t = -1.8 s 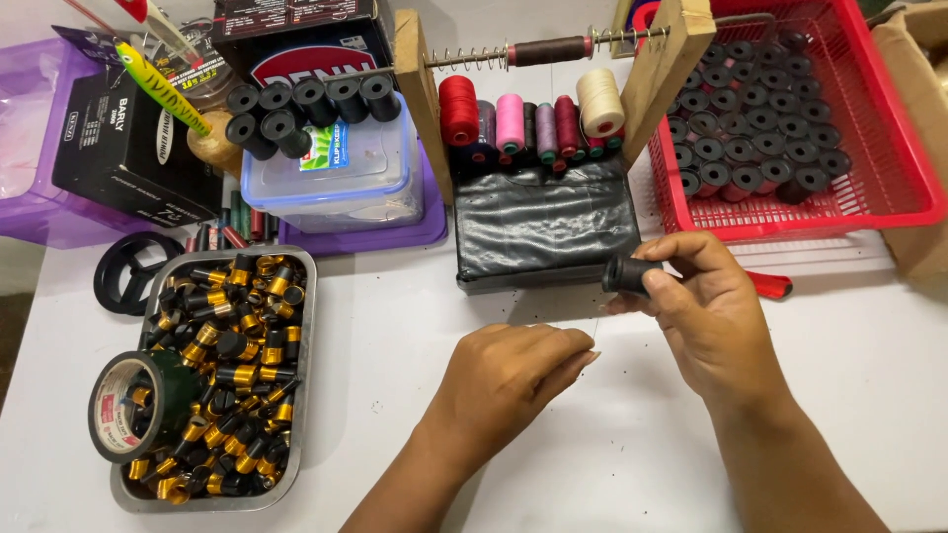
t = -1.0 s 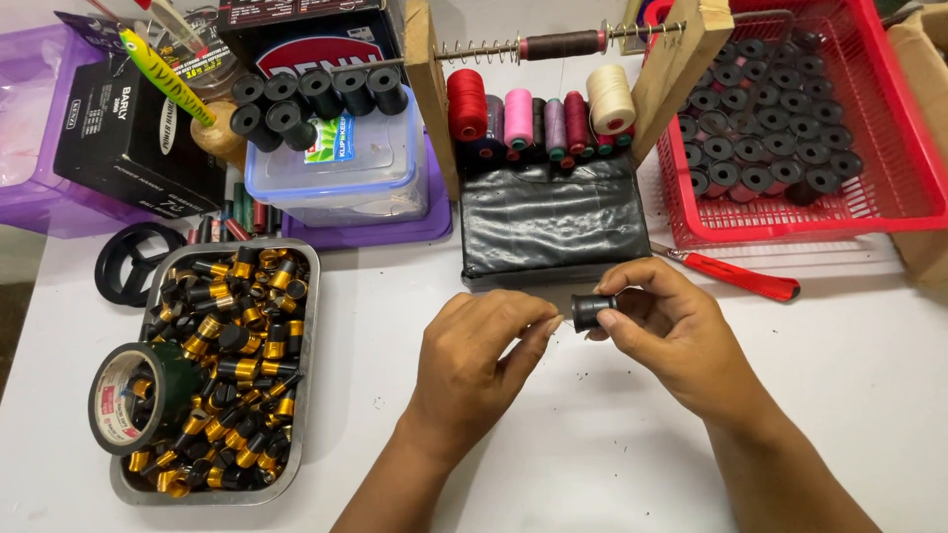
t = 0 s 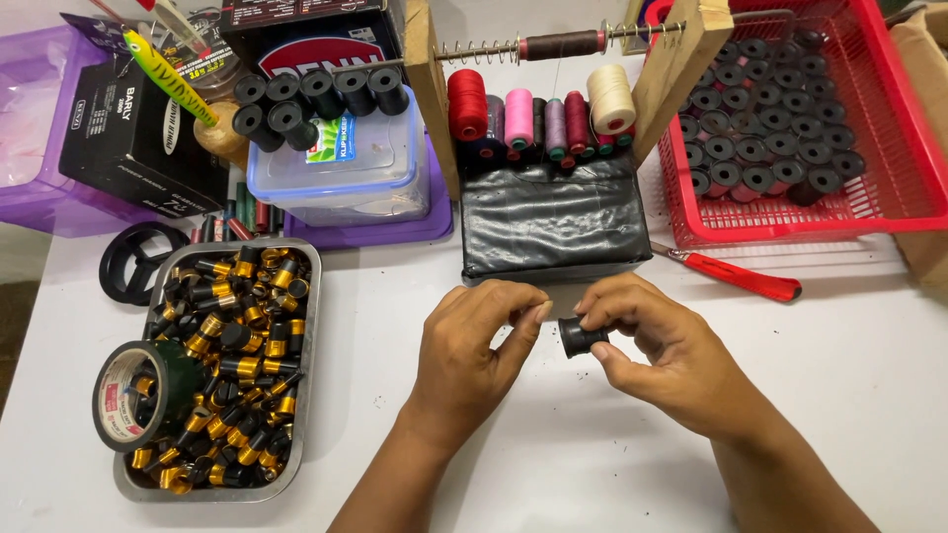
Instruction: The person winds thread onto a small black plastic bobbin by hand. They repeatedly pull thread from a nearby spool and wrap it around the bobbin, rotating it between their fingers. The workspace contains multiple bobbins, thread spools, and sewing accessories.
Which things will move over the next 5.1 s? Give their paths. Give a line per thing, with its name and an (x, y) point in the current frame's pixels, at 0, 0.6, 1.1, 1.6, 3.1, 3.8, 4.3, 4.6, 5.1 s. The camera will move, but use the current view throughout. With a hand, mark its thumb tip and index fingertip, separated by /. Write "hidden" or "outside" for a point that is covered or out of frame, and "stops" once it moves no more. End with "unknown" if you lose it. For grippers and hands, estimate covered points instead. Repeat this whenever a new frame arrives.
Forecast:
small black plastic bobbin: (582, 336) (590, 337) (605, 319) (599, 318) (601, 323) (684, 280) (661, 264) (631, 282) (584, 328)
left hand: (542, 305)/(542, 308) (553, 310)/(553, 313) (588, 359)/(582, 285) (593, 353)/(581, 302) (584, 349)/(581, 298) (584, 338)/(586, 319) (589, 350)/(586, 356) (578, 349)/(578, 346) (541, 312)/(540, 310)
right hand: (596, 349)/(587, 329) (607, 353)/(598, 341) (625, 336)/(626, 314) (617, 340)/(612, 309) (605, 343)/(588, 305) (707, 295)/(691, 256) (681, 267)/(664, 246) (639, 284)/(624, 265) (591, 332)/(574, 314)

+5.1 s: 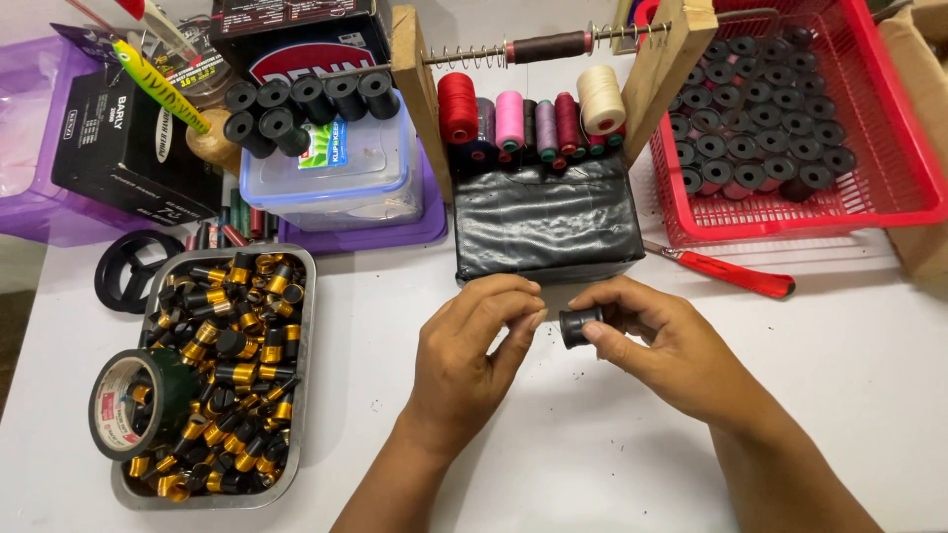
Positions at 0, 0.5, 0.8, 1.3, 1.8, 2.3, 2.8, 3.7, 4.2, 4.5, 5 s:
small black plastic bobbin: (581, 326) (575, 336) (573, 338) (578, 351) (656, 371) (680, 272) (652, 267) (577, 323) (569, 337) (574, 343) (583, 350)
left hand: (536, 311)/(535, 309) (526, 299)/(524, 300) (525, 298)/(522, 296) (531, 304)/(522, 307) (563, 331)/(560, 281) (591, 372)/(590, 359) (591, 370)/(589, 364) (530, 314)/(530, 309) (524, 305)/(521, 304) stops
right hand: (587, 330)/(570, 312) (583, 345)/(564, 322) (582, 354)/(559, 327) (590, 372)/(577, 337) (680, 388)/(663, 343) (711, 275)/(696, 252) (671, 268)/(660, 248) (584, 340)/(575, 307) (578, 357)/(566, 328) (583, 357)/(570, 338) (596, 365)/(586, 350)

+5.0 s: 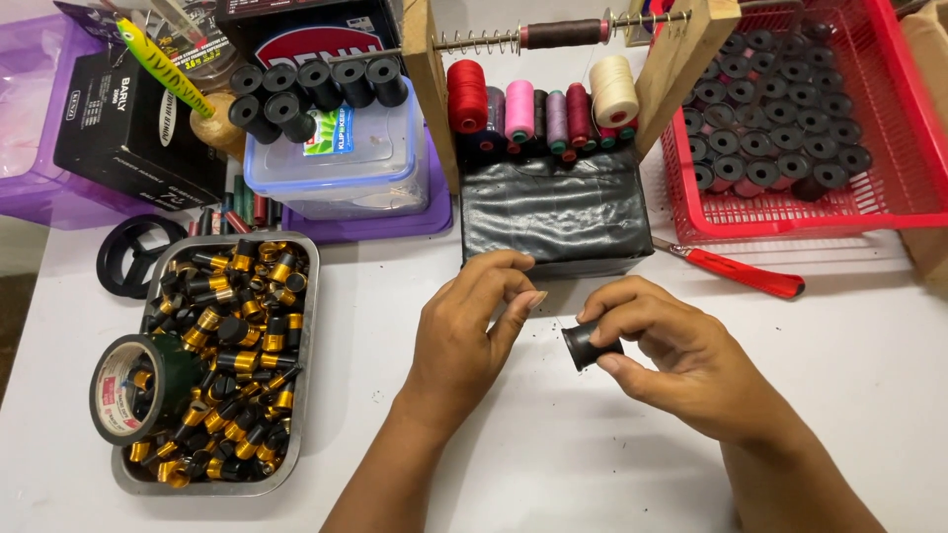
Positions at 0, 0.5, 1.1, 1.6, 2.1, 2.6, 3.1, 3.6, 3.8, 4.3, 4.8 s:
small black plastic bobbin: (591, 345) (631, 343) (657, 264) (625, 271) (588, 303) (578, 322) (578, 331) (578, 341) (578, 342) (591, 348) (652, 337)
left hand: (533, 291)/(524, 295) (561, 320)/(553, 309) (590, 350)/(587, 337) (580, 336)/(577, 336) (538, 312)/(534, 304) (528, 301)/(525, 298) (526, 292)/(520, 294) (526, 292)/(520, 294) (524, 292)/(521, 294) (536, 299)/(528, 304) (588, 355)/(583, 290)
right hand: (603, 360)/(594, 345) (659, 355)/(652, 332) (680, 269)/(669, 244) (640, 274)/(638, 253) (596, 312)/(593, 290) (588, 334)/(579, 309) (588, 337)/(579, 314) (587, 352)/(579, 332) (588, 356)/(580, 336) (602, 363)/(593, 343) (679, 350)/(674, 322)

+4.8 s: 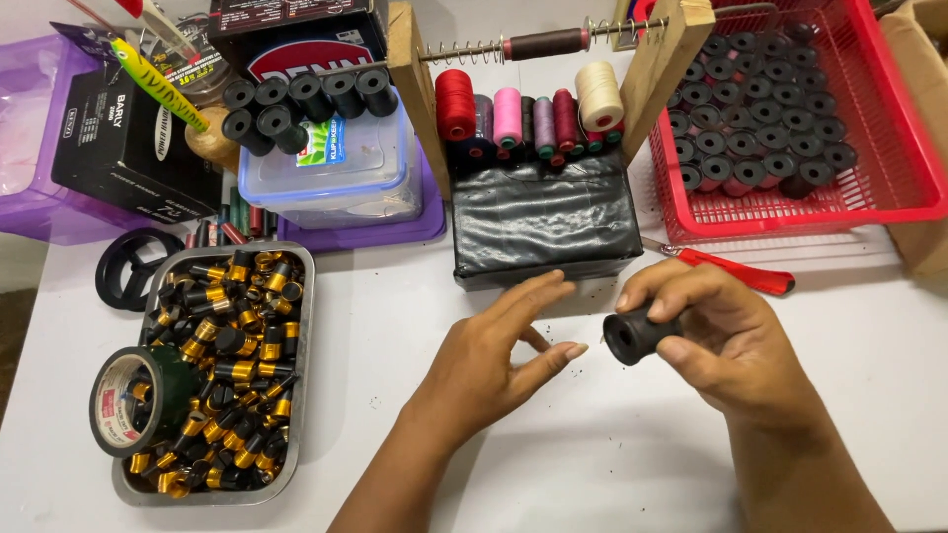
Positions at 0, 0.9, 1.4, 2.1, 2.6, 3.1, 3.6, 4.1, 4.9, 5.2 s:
small black plastic bobbin: (638, 333) (651, 266) (614, 281) (571, 313) (564, 325) (563, 336) (579, 344) (606, 328) (611, 287) (599, 291)
left hand: (578, 353)/(572, 289) (592, 389)/(585, 389) (572, 362)/(566, 355) (525, 308)/(528, 305) (514, 295)/(514, 296) (518, 295)/(518, 296) (536, 310)/(536, 317) (545, 319)/(547, 323) (559, 328)/(576, 317) (554, 324)/(574, 314)
right hand: (665, 344)/(660, 317) (669, 263)/(662, 247) (621, 282)/(620, 261) (572, 318)/(570, 293) (570, 336)/(565, 304) (566, 353)/(562, 325) (592, 363)/(587, 334) (622, 346)/(622, 315) (620, 304)/(627, 274) (601, 316)/(612, 281)

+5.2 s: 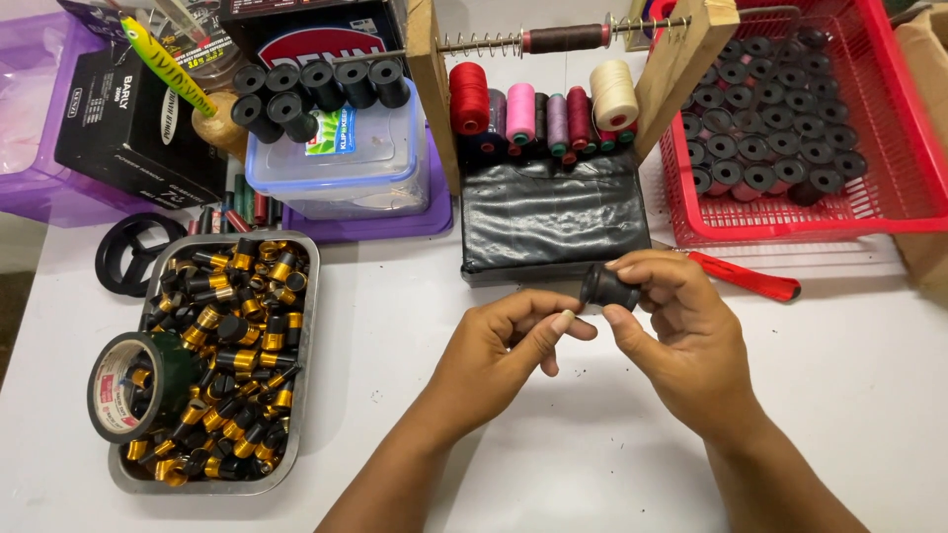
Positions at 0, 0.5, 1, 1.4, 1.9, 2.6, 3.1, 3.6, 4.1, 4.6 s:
small black plastic bobbin: (610, 289) (581, 304) (588, 314) (591, 315) (595, 321) (712, 322) (693, 267) (613, 290) (563, 336) (561, 347)
left hand: (566, 320)/(584, 311) (568, 324)/(573, 298) (575, 333)/(580, 294) (576, 335)/(583, 292) (579, 340)/(587, 296) (570, 332)/(555, 268) (610, 385)/(603, 385) (571, 359)/(567, 359) (510, 304)/(507, 302) (504, 288)/(499, 291)
right hand: (612, 314)/(625, 279) (578, 328)/(585, 318) (582, 342)/(592, 282) (584, 343)/(589, 279) (588, 343)/(585, 298) (728, 352)/(715, 291) (702, 285)/(690, 240) (614, 306)/(615, 275) (569, 351)/(562, 324) (568, 369)/(555, 332)

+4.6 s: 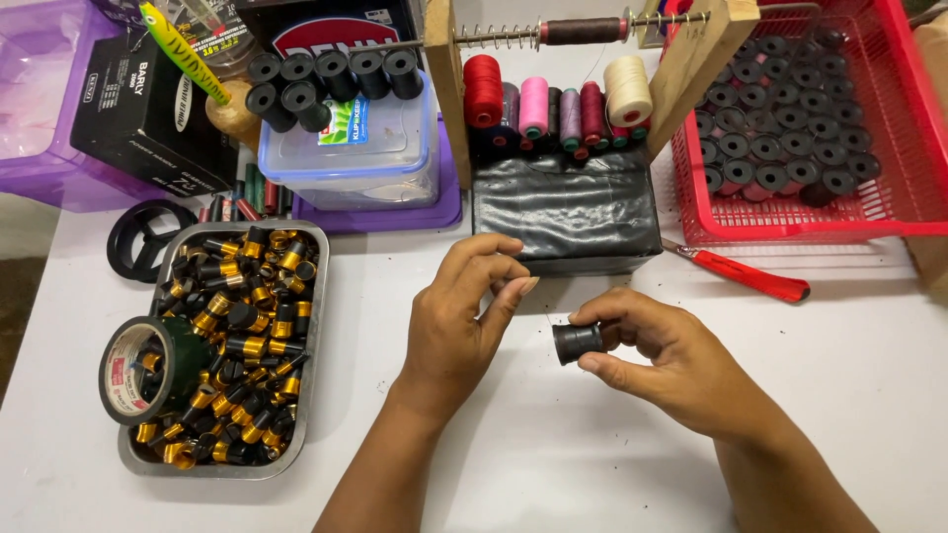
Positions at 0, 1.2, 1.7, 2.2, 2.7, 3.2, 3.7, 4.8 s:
small black plastic bobbin: (578, 341) (642, 347) (705, 285) (686, 247) (669, 252) (629, 273) (613, 287) (580, 332)
left hand: (524, 280)/(518, 282) (551, 305)/(536, 310) (594, 341)/(591, 303) (610, 353)/(602, 356) (601, 346)/(597, 349) (578, 331)/(572, 330) (554, 315)/(549, 314) (525, 285)/(522, 285)
right hand: (585, 363)/(572, 325) (669, 357)/(658, 337) (747, 296)/(730, 262) (705, 245)/(696, 228) (685, 251)/(677, 232) (636, 286)/(633, 257) (622, 301)/(618, 273) (597, 347)/(585, 323)

